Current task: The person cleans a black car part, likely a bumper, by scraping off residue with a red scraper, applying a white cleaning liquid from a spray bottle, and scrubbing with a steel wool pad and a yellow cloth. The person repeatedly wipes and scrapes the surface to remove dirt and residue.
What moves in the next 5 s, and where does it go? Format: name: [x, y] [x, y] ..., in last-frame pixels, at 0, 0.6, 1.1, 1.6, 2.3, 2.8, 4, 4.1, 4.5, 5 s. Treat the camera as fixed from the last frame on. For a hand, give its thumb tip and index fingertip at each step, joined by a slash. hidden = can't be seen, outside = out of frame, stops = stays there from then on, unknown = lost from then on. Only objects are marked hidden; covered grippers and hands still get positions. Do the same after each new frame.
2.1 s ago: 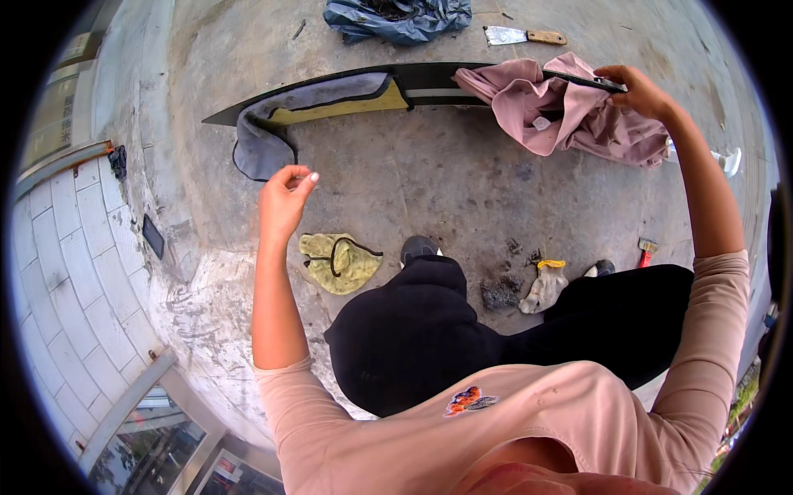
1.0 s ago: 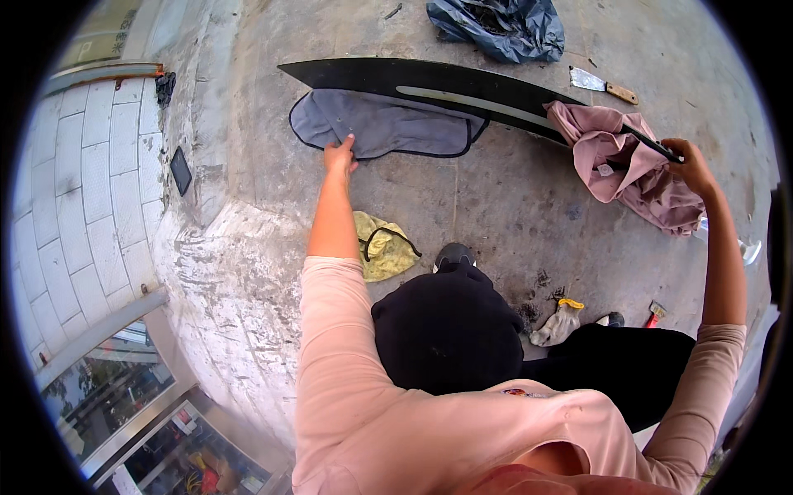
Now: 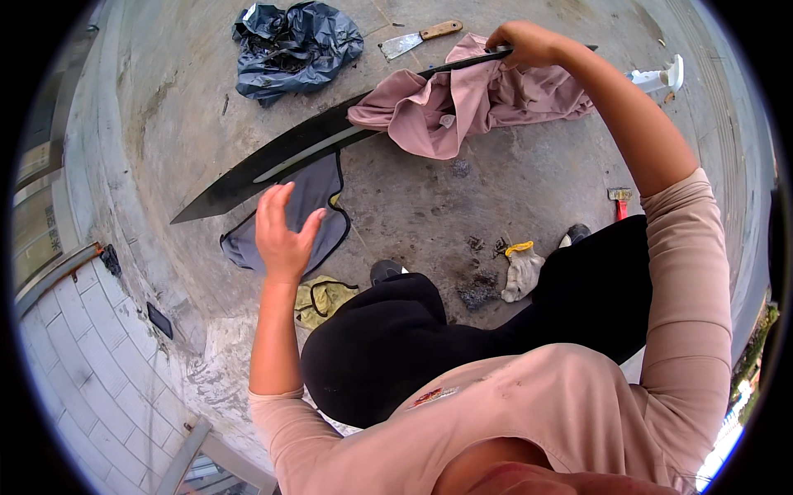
long black panel with white strip: [337, 127] [380, 100] [380, 106] [376, 113] [383, 108] [372, 99] [339, 108] [334, 110] [335, 141] [392, 194]
pink cloth: [465, 101] [488, 140] [501, 153] [507, 162] [513, 174] [500, 163] [445, 207] stops
left hand: [322, 217]/[294, 192] [488, 209]/[487, 209] [508, 250]/[493, 237] [438, 213]/[451, 205] [498, 137]/[498, 127] [506, 163]/[511, 159] [297, 183]/[312, 173] [283, 178]/[294, 167] [287, 204]/[293, 195] [345, 246]/[355, 240]
right hand: [511, 69]/[490, 49] [496, 77]/[485, 47] [493, 74]/[479, 51] [489, 76]/[485, 56] [498, 69]/[489, 65] [490, 52]/[485, 45] [506, 16]/outside [515, 20]/outside [551, 52]/[523, 22] [543, 111]/[523, 96]

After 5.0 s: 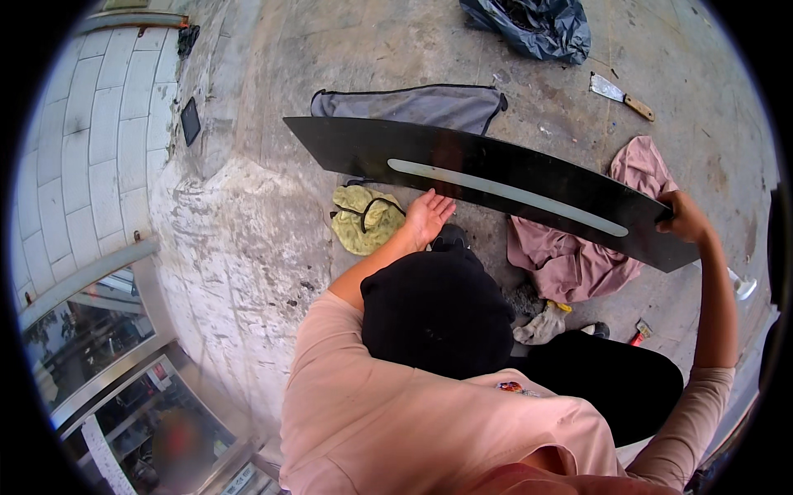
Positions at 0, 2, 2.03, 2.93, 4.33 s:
long black panel with white strip: [506, 183] [526, 191] stops
red-handled scraper: [639, 334] [639, 334] [639, 334] [570, 188] [514, 191]
left hand: [431, 189]/[439, 190] [555, 128]/[551, 123] [553, 131]/[550, 126] [605, 227]/[596, 186] [527, 212]/[546, 196]
right hand: [664, 232]/[659, 209] [656, 329]/[663, 328] [646, 337]/[654, 340] [629, 240]/[623, 215] [670, 236]/[667, 232]

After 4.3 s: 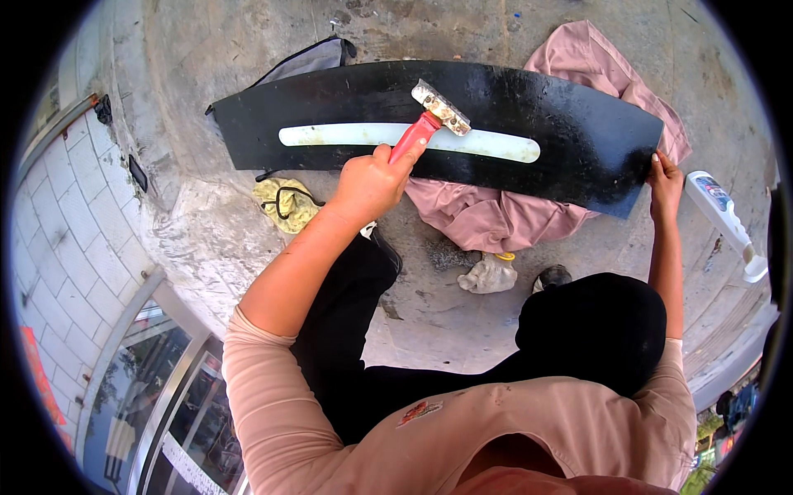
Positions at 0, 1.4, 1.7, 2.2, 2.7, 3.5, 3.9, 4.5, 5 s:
red-handled scraper: [424, 127] [400, 98] [480, 96] [426, 153] [540, 129] [525, 175] [462, 182] [531, 181] [551, 145]
left hand: [405, 172]/[422, 146] [371, 131]/[400, 106] [447, 123]/[486, 108] [424, 190]/[445, 166] [551, 171]/[574, 151] [532, 211]/[557, 196] [477, 216]/[504, 200] [548, 219]/[569, 205] [582, 201]/[604, 179]
right hand: [655, 153]/[650, 146] [652, 153]/[649, 146] [649, 151]/[645, 143] [628, 194]/[623, 186] [625, 191]/[619, 186] [625, 191]/[619, 200] [636, 196]/[624, 192] [643, 194]/[623, 191] [627, 199]/[617, 191]

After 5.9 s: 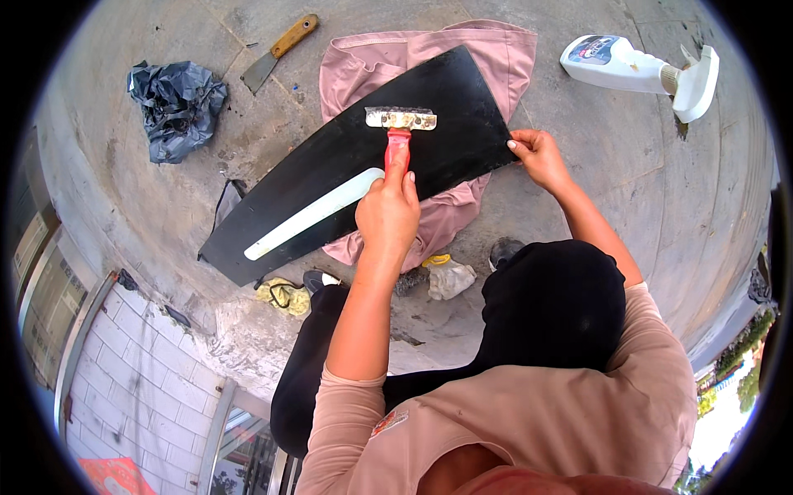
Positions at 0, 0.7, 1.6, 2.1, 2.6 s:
red-handled scraper: [399, 140] [267, 270] [369, 215] [389, 207] [326, 229]
left hand: [409, 177]/[403, 150] [288, 284]/[270, 271] [238, 310]/[238, 306] [238, 269]/[242, 267] [237, 271]/[240, 270]
right hand: [507, 142]/[502, 141] [324, 151]/[312, 136] [393, 215]/[367, 207] [411, 218]/[389, 201] [335, 228]/[325, 223]

